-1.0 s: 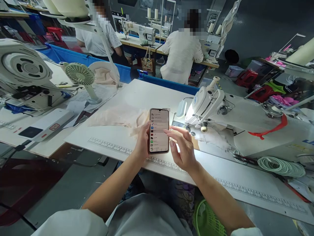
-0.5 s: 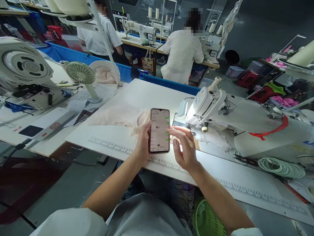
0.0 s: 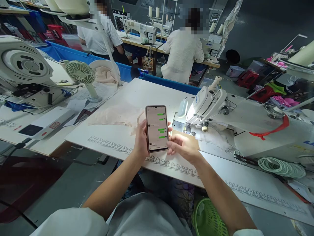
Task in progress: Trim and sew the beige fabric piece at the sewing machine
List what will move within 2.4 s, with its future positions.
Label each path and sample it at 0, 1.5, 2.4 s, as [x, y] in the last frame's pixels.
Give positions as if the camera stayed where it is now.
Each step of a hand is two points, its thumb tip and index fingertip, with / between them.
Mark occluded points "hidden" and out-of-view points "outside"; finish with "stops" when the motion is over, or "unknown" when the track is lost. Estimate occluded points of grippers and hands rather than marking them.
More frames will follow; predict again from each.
right hand: [165, 142]/[166, 142] [156, 149]/[155, 149] [157, 148]/[155, 148]

